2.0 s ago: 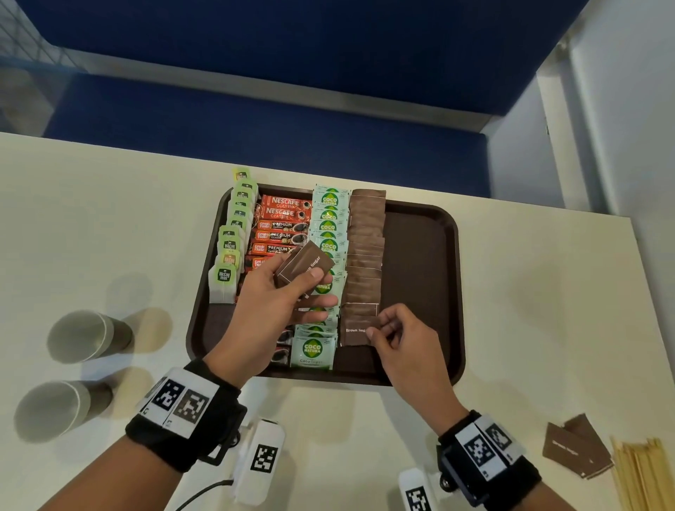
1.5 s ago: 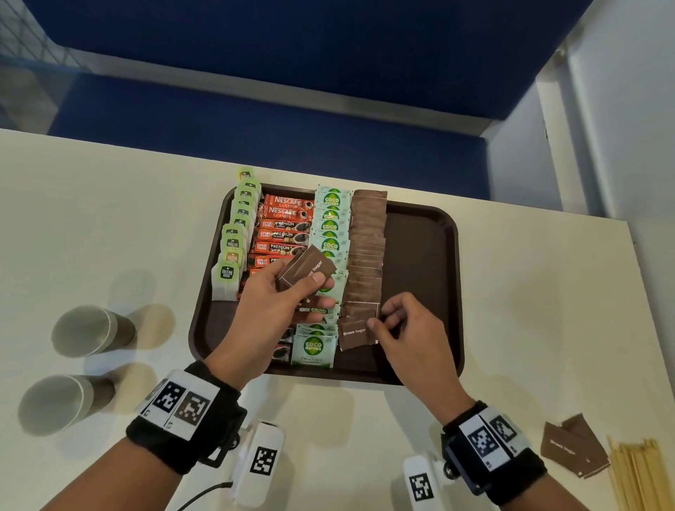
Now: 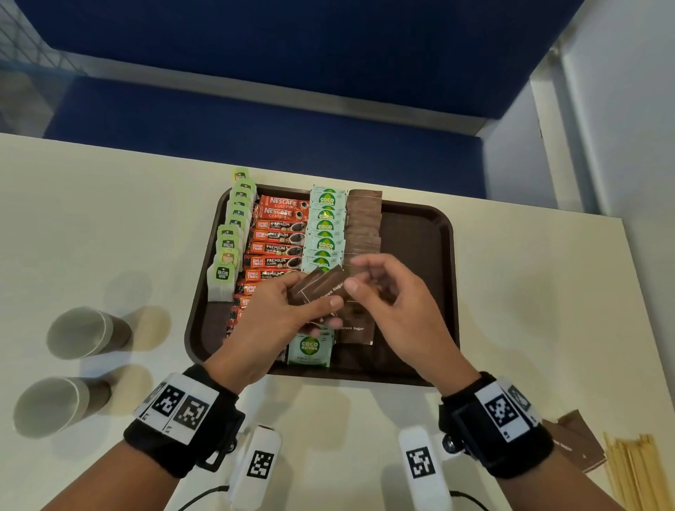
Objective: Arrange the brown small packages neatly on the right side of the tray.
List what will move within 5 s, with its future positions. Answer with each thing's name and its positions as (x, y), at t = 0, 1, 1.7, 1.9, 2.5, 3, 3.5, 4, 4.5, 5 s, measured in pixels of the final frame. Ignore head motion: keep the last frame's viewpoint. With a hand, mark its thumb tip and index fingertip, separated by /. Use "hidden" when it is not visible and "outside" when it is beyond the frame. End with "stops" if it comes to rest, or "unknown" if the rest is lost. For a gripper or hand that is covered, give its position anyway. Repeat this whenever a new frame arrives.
brown sugar packet: (329, 286) (354, 340) (356, 346) hidden hidden hidden hidden hidden hidden hidden
small bunch of brown sugar packets: (312, 287) (304, 283) (363, 318) (357, 342) (351, 352) (353, 353) (355, 348) stops
small stack of brown sugar packets: (577, 441) (577, 441) (577, 441) (577, 441) (577, 441) (577, 441) (577, 441) (556, 434) (549, 439) (549, 358)
left hand: (338, 300)/(334, 280) (312, 278)/(321, 273) (339, 312)/(344, 303) (339, 326)/(345, 323) (328, 313)/(338, 309) (334, 311)/(343, 307) (520, 376)/(538, 380) (559, 456)/(599, 405) (558, 454)/(567, 439) (579, 383)/(571, 370)
right hand: (351, 284)/(352, 268) (373, 332)/(378, 336) (378, 308)/(377, 309) (372, 334)/(371, 337) (363, 347)/(369, 343) (365, 346)/(378, 337) (549, 414)/(557, 399) (577, 460)/(613, 437) (573, 457)/(588, 451) (596, 386)/(607, 374)

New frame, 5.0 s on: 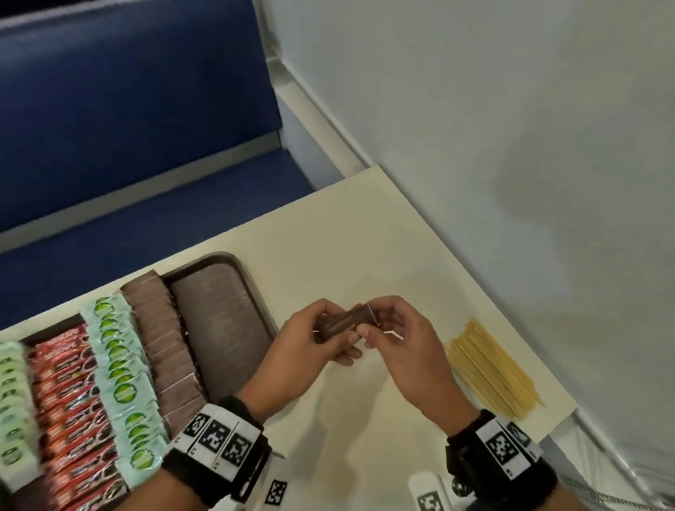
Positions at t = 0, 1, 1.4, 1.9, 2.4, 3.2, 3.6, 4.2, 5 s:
small stack of brown sugar packets: (346, 321) (100, 385) (65, 384) (76, 360) (81, 359) (94, 333) (88, 340) (74, 350) (81, 346)
brown sugar packet: hidden (99, 397) (106, 284) (127, 288) (127, 292) (125, 286) stops
brown sugar packet: hidden hidden hidden hidden hidden (112, 317) (128, 324) (149, 297) (134, 300)
left hand: (354, 334)/(348, 327) (90, 400)/(87, 387) (62, 388)/(56, 377) (71, 360)/(70, 352) (78, 359)/(76, 351) (100, 332)/(101, 324) (89, 337)/(92, 328) (74, 348)/(76, 343) (79, 342)/(74, 341)
right hand: (366, 328)/(366, 315) (127, 379)/(126, 380) (125, 274)/(126, 273) (143, 279)/(146, 278) (143, 284)/(144, 283) (81, 331)/(86, 314) (119, 314)/(118, 316) (142, 291)/(147, 290) (129, 291)/(129, 280)

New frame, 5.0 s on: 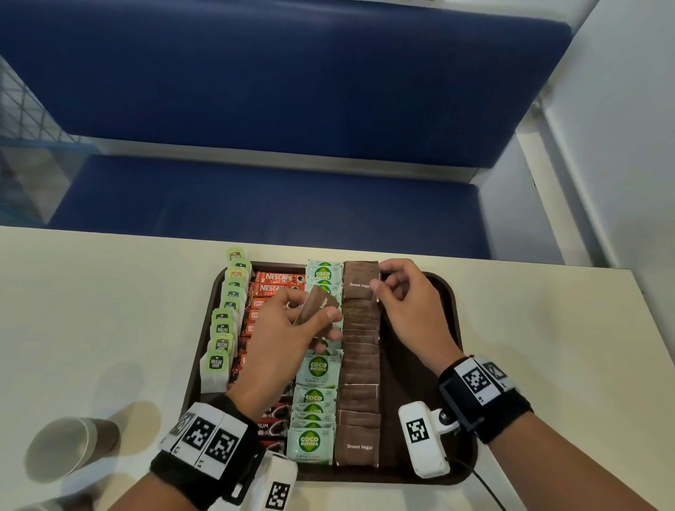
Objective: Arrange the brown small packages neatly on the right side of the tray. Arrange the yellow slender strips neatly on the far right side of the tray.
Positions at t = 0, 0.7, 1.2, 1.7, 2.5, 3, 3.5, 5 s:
small stack of brown sugar packets: (317, 306) (361, 315) (383, 286) (362, 293) stops
left hand: (333, 308)/(320, 301) (344, 309)/(344, 298) (313, 306)/(319, 298) (308, 306)/(316, 300) unknown
right hand: (375, 280)/(378, 269) (374, 314)/(373, 303) (401, 282)/(395, 280) (379, 287)/(375, 288) unknown

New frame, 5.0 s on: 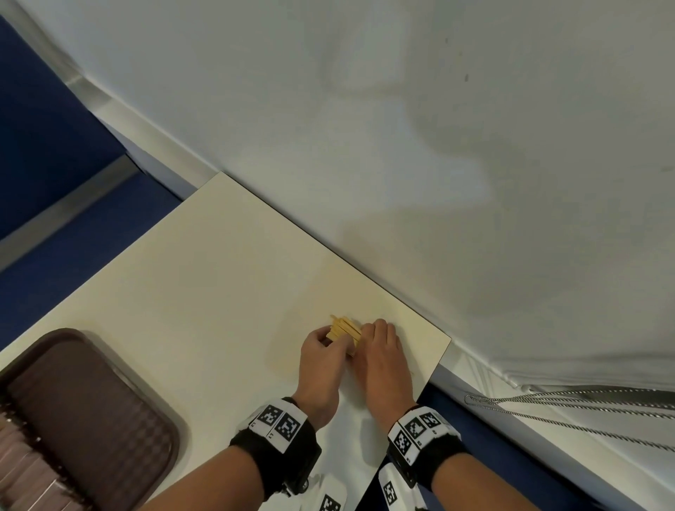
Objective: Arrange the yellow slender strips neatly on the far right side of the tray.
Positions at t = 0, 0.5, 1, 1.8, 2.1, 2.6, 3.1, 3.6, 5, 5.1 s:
bundle of yellow wooden stir sticks: (347, 334) (345, 333) (351, 327) (41, 403) outside outside outside outside outside outside
left hand: (352, 351)/(350, 341) (363, 346)/(358, 337) (367, 338)/(345, 318) (30, 356)/(83, 348) outside outside outside outside outside outside
right hand: (372, 353)/(363, 343) (357, 347)/(363, 337) (342, 340)/(347, 334) (6, 433)/(25, 400) outside outside outside outside outside outside

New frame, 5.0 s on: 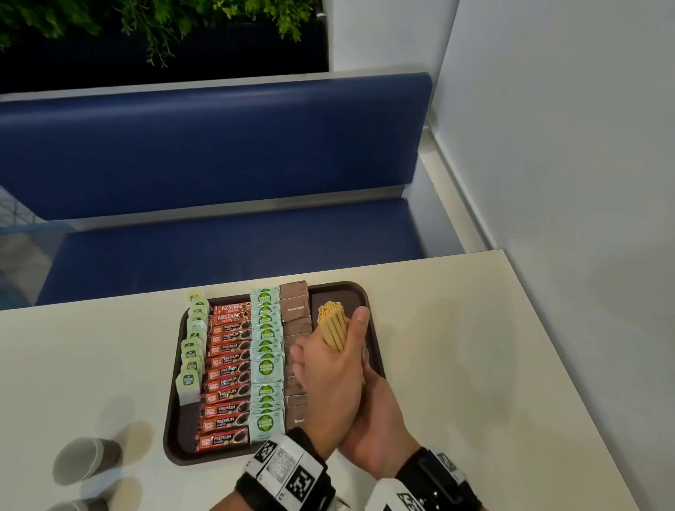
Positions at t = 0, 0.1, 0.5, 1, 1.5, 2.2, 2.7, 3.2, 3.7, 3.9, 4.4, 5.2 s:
bundle of yellow wooden stir sticks: (334, 331) (337, 330) (331, 367) (342, 371) (339, 378) (344, 373) (343, 374) (340, 374) (343, 387) stops
left hand: (359, 310)/(359, 346) (363, 308)/(363, 350) (340, 328)/(353, 355) (356, 329)/(366, 347) (349, 336)/(349, 356) (323, 371)/(323, 365) (330, 393)/(334, 391) (329, 392)/(337, 403) (335, 389)/(338, 400) (338, 388)/(335, 399) (337, 346)/(345, 336) (335, 353)/(346, 331)
right hand: (337, 353)/(313, 347) (345, 353)/(306, 349) (365, 359)/(340, 354) (344, 361)/(325, 357) (331, 373)/(322, 385) (335, 391)/(343, 390) (337, 400)/(348, 392) (338, 393)/(351, 387) (351, 380)/(356, 394) (363, 383)/(360, 398) (341, 425)/(350, 402) (340, 423)/(354, 410)

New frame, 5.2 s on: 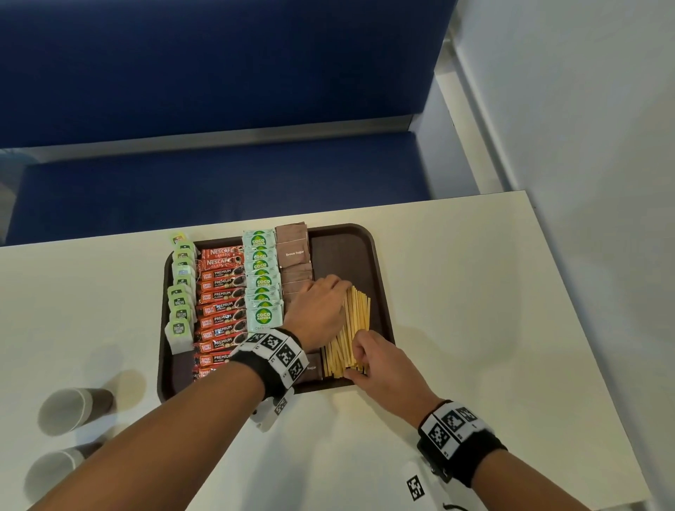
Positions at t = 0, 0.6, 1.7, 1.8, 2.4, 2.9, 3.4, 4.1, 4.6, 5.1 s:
left hand: (339, 301)/(350, 277) (319, 296)/(330, 269) (328, 311)/(339, 275) (329, 311)/(340, 278) (328, 311)/(336, 285) (331, 314)/(346, 277) (330, 312)/(343, 287) (332, 313)/(346, 283) (299, 287)/(309, 258) (166, 337)/(148, 312)
right hand: (344, 372)/(359, 360) (359, 291)/(349, 266) (348, 350)/(344, 306) (344, 366)/(339, 318) (348, 335)/(344, 307) (371, 303)/(359, 275) (370, 313)/(358, 283) (373, 313)/(361, 287) (382, 303)/(373, 278) (394, 296)/(398, 276)

